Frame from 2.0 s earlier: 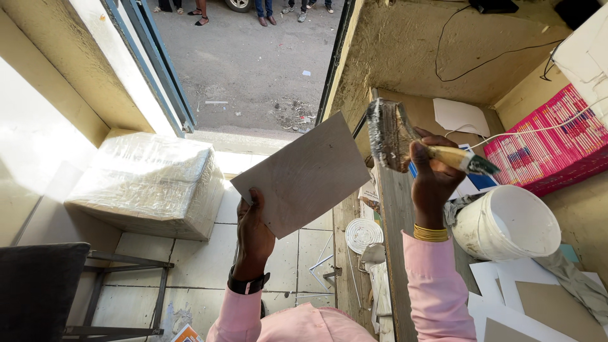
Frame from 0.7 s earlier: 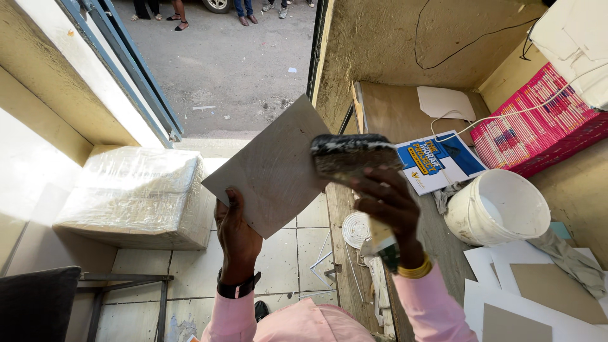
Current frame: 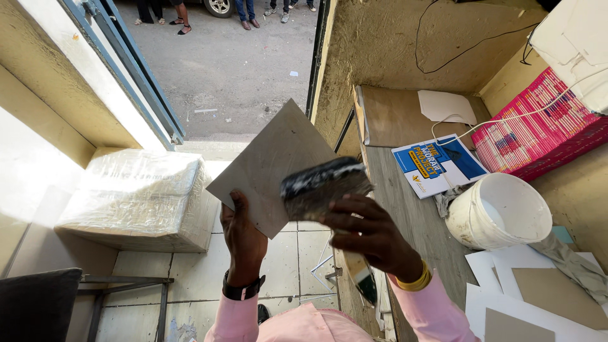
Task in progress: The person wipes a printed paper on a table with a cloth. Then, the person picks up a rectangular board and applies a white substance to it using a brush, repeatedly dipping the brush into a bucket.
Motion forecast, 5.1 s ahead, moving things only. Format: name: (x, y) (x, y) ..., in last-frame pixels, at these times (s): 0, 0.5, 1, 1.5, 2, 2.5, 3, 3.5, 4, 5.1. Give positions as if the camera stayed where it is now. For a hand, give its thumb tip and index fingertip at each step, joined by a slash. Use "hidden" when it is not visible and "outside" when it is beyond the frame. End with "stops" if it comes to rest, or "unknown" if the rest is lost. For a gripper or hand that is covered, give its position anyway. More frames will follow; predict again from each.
grey-brown rectangular board: (274, 166) (295, 206) (287, 181) (284, 181) (261, 162) (296, 155) (309, 156) (268, 129) (271, 139) (286, 140)
wide paintbrush with wooden handle: (337, 211) (387, 168) (360, 199) (337, 197) (376, 224) (414, 198) (360, 192) (359, 246) (416, 168) (374, 162)
left hand: (232, 185)/(245, 191) (249, 202)/(264, 206) (241, 193)/(257, 196) (243, 188)/(257, 192) (218, 196)/(225, 178) (292, 217)/(291, 196) (289, 204)/(295, 203) (270, 192)/(271, 178) (293, 197)/(293, 198) (301, 197)/(304, 200)
right hand: (336, 253)/(333, 251) (390, 167)/(402, 166) (356, 203)/(372, 198) (331, 242)/(330, 238) (376, 250)/(377, 242) (420, 227)/(410, 225) (358, 232)/(360, 234) (374, 275)/(359, 271) (424, 177)/(439, 168) (378, 179)/(399, 177)

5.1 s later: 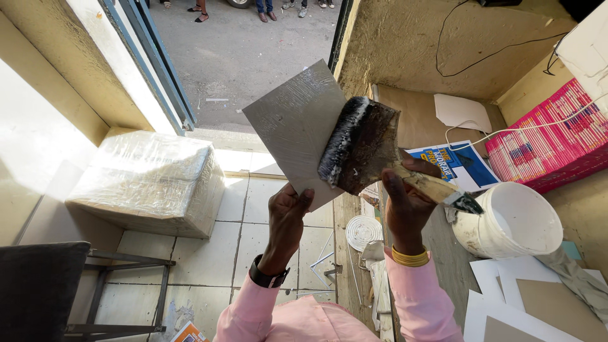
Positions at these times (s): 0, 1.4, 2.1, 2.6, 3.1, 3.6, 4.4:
grey-brown rectangular board: (304, 133) (313, 152) (339, 159) (333, 188) (341, 197) (309, 148) (303, 138)
wide paintbrush with wooden handle: (389, 161) (426, 175) (387, 179) (374, 203) (389, 204) (363, 238) (378, 177)
left hand: (314, 190)/(317, 194) (289, 197)/(294, 193) (324, 207)/(325, 182) (285, 209)/(316, 189) (305, 209)/(314, 213) (285, 186)/(288, 193) (296, 186)/(300, 195)
right hand: (393, 178)/(414, 178) (425, 187)/(443, 180) (386, 200)/(383, 195) (384, 217)/(375, 220) (397, 219)/(391, 219) (366, 263)/(360, 259) (380, 189)/(398, 189)

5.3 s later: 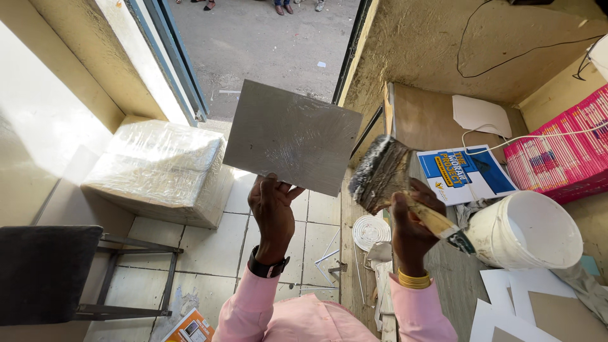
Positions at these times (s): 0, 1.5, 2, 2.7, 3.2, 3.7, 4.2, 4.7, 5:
grey-brown rectangular board: (292, 137) (286, 132) (355, 178) (370, 196) (363, 186) (348, 180) (318, 161) (275, 141) (257, 127)
wide paintbrush with wooden handle: (401, 192) (380, 252) (413, 220) (423, 220) (413, 229) (456, 202) (424, 177) (349, 225) (387, 230)
left hand: (275, 186)/(281, 182) (270, 186)/(269, 197) (320, 214)/(314, 223) (332, 227)/(328, 238) (324, 215)/(319, 227) (315, 210)/(305, 222) (288, 199)/(290, 220) (257, 188)/(269, 206) (245, 185)/(252, 201)
right hand: (397, 200)/(418, 201) (384, 271)/(384, 268) (415, 229)/(433, 226) (422, 226)/(441, 227) (399, 242)/(422, 242) (452, 207)/(482, 212) (414, 182)/(437, 184) (344, 246)/(349, 258) (384, 243)/(395, 238)

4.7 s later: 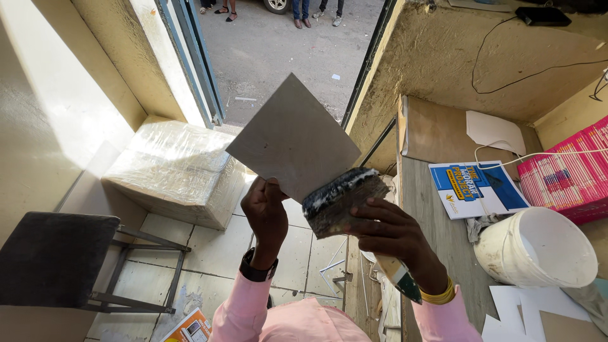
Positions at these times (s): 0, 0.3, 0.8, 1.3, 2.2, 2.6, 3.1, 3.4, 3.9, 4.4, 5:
grey-brown rectangular board: (294, 141) (278, 126) (329, 150) (317, 142) (333, 148) (342, 145) (362, 150) (360, 166) (361, 175) (323, 138) (340, 138)
wide paintbrush with wooden handle: (361, 223) (398, 232) (412, 191) (416, 202) (379, 211) (378, 214) (383, 217) (386, 223) (412, 217) (483, 184) (427, 185)
left hand: (274, 184)/(285, 202) (263, 181)/(269, 197) (308, 193)/(317, 207) (289, 186)/(290, 194) (316, 190)/(323, 177) (323, 185)/(333, 179) (343, 200)/(323, 175) (307, 194)/(320, 184) (312, 200)/(318, 203) (286, 183)/(275, 198) (300, 186)/(296, 195)
right hand: (356, 243)/(360, 256) (394, 245)/(405, 239) (420, 197)/(430, 199) (423, 200)/(430, 203) (378, 210)/(377, 210) (380, 211)/(380, 215) (390, 210)/(387, 211) (392, 215)/(392, 214) (412, 208)/(412, 208) (496, 201)/(503, 182) (426, 201)/(443, 194)

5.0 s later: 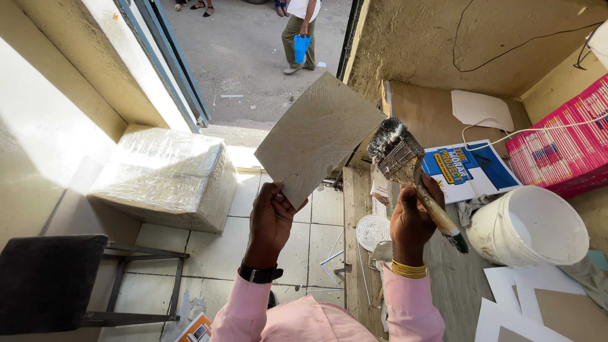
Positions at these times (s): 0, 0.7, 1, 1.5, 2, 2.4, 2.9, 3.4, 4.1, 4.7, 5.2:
grey-brown rectangular board: (318, 136) (286, 120) (273, 117) (279, 112) (295, 120) (278, 123) (303, 128) (279, 116) (284, 121) (314, 141) (323, 161)
wide paintbrush with wooden handle: (411, 176) (353, 208) (359, 224) (358, 187) (398, 177) (340, 215) (409, 170) (339, 225) (365, 198) (425, 172) (535, 171)
left hand: (281, 190)/(278, 199) (272, 182)/(271, 194) (263, 183)/(267, 194) (277, 182)/(287, 190) (279, 189)/(288, 195) (270, 189)/(278, 194) (285, 191)/(294, 196) (272, 184)/(261, 205) (278, 190)/(287, 193) (289, 206)/(283, 222) (289, 213)/(273, 230)
right hand: (411, 193)/(428, 184) (350, 222)/(353, 214) (357, 241)/(355, 232) (352, 209)/(342, 213) (392, 193)/(382, 197) (338, 237)/(325, 239) (399, 184)/(393, 186) (338, 248)/(329, 246) (358, 225)/(349, 224) (431, 170)/(433, 163) (553, 178)/(551, 172)

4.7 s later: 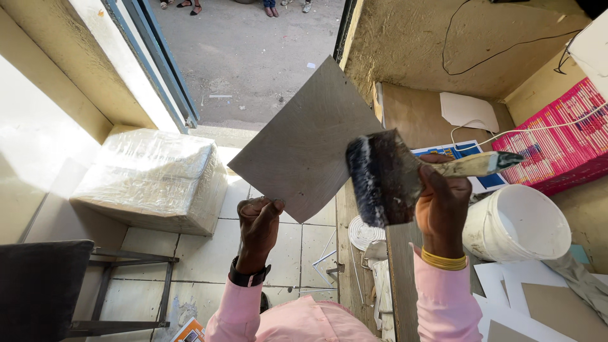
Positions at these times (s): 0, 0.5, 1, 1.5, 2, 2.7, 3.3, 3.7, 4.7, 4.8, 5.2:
grey-brown rectangular board: (309, 143) (318, 163) (322, 165) (318, 165) (371, 205) (387, 234) (524, 286) (576, 323) outside (532, 339) outside
wide paintbrush with wooden handle: (418, 173) (521, 171) (581, 191) (542, 207) stops
small grey wiping cloth: (474, 199) (474, 199) (474, 199) (474, 199) (474, 199) (474, 199) (474, 199) (474, 199) (432, 227) (428, 224) (449, 212)
left hand: (284, 208)/(278, 224) (284, 215)/(268, 233) (292, 215)/(284, 232) (285, 216)/(269, 231) (310, 231)/(294, 240) (318, 245)/(302, 246) (419, 258)/(418, 267) (443, 254)/(443, 257) (396, 253)/(388, 250) (394, 250)/(381, 243) (406, 239)/(433, 239)
right hand: (424, 171)/(426, 164) (538, 177)/(535, 172) (578, 198)/(575, 192) (527, 225)/(518, 208) (476, 197)/(482, 193) (463, 246)/(453, 244) outside/(592, 319) outside outside outside outside

